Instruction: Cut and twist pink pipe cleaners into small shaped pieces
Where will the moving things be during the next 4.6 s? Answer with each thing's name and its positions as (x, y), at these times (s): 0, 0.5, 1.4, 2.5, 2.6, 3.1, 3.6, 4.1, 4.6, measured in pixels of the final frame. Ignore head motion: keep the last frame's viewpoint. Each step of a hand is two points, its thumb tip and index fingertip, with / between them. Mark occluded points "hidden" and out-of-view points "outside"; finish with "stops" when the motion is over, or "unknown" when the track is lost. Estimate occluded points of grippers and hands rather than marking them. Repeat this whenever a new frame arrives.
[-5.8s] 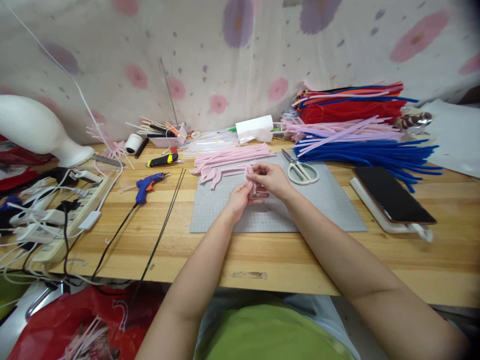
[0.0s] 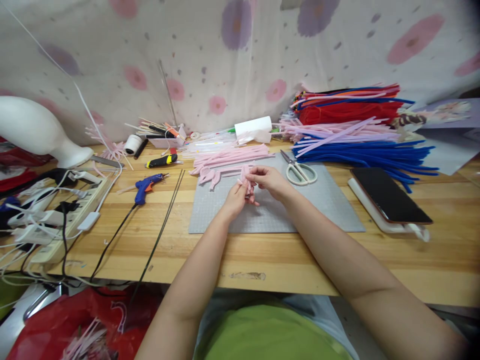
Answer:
left hand: (250, 179)/(254, 186) (251, 178)/(256, 186) (254, 181)/(254, 189) (248, 184)/(245, 186) (247, 181)/(242, 184) (250, 181)/(246, 182) (250, 185)/(248, 188) (252, 179)/(252, 184) (259, 181)/(255, 194)

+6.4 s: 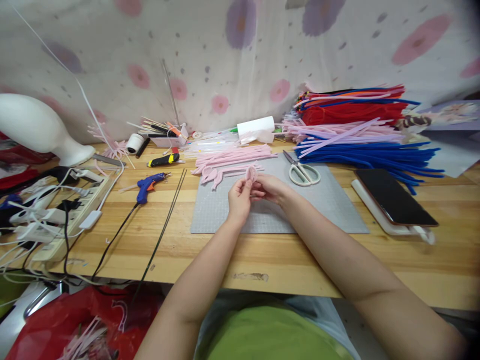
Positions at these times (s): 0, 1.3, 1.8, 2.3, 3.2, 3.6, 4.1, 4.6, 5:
left hand: (253, 178)/(255, 179) (259, 181)/(262, 185) (258, 181)/(260, 184) (253, 178)/(255, 181) (258, 184)/(260, 187) (260, 185)/(260, 189) (255, 181)/(256, 183) (250, 178)/(252, 179) (247, 179)/(251, 184)
right hand: (246, 177)/(251, 181) (250, 178)/(252, 182) (253, 174)/(251, 182) (252, 187)/(250, 185) (250, 172)/(254, 172) (252, 171)/(255, 177) (251, 182)/(248, 184) (247, 185)/(250, 188) (250, 178)/(250, 180)

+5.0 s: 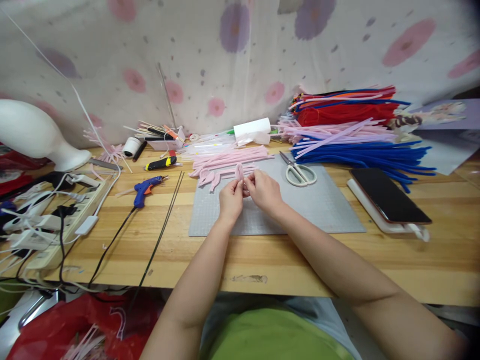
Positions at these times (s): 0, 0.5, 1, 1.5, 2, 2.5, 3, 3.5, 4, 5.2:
small folded pink pipe cleaner piece: (240, 174) (245, 178) (253, 180) (252, 179) (240, 175) (238, 176) (251, 180) (255, 187) (247, 177) (249, 179)
left hand: (244, 181)/(249, 185) (249, 184)/(251, 190) (259, 188)/(258, 190) (256, 188)/(258, 191) (246, 181)/(249, 183) (242, 184)/(246, 187) (253, 187)/(257, 190) (252, 189)/(259, 188) (247, 185)/(252, 183) (249, 184)/(253, 186)

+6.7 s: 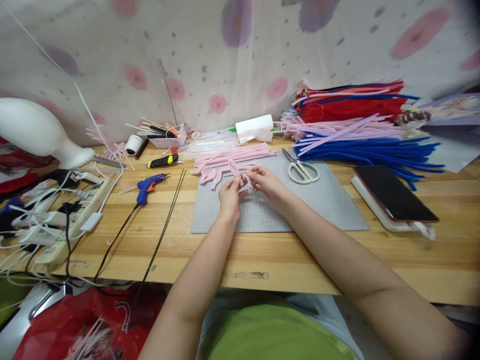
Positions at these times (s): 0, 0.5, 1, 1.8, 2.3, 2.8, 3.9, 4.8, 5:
small folded pink pipe cleaner piece: (235, 171) (236, 169) (238, 172) (244, 175) (246, 176) (247, 178) (247, 185) (249, 179) (246, 179)
left hand: (241, 177)/(244, 178) (242, 175)/(242, 178) (243, 178)/(241, 179) (253, 184)/(252, 190) (247, 180)/(250, 185) (251, 182)/(250, 181) (251, 180)/(250, 185) stops

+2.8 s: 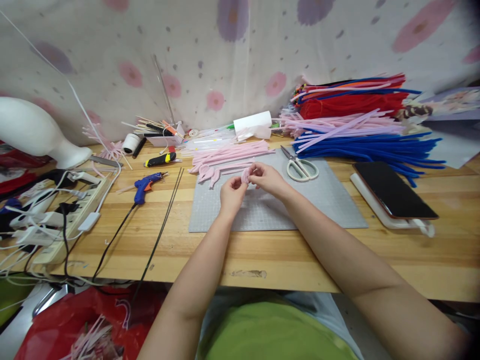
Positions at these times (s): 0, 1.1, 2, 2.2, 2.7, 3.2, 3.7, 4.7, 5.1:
small folded pink pipe cleaner piece: (245, 176) (245, 184) (247, 177) (244, 177) (244, 178) (244, 176) (243, 177) (243, 178) (248, 186)

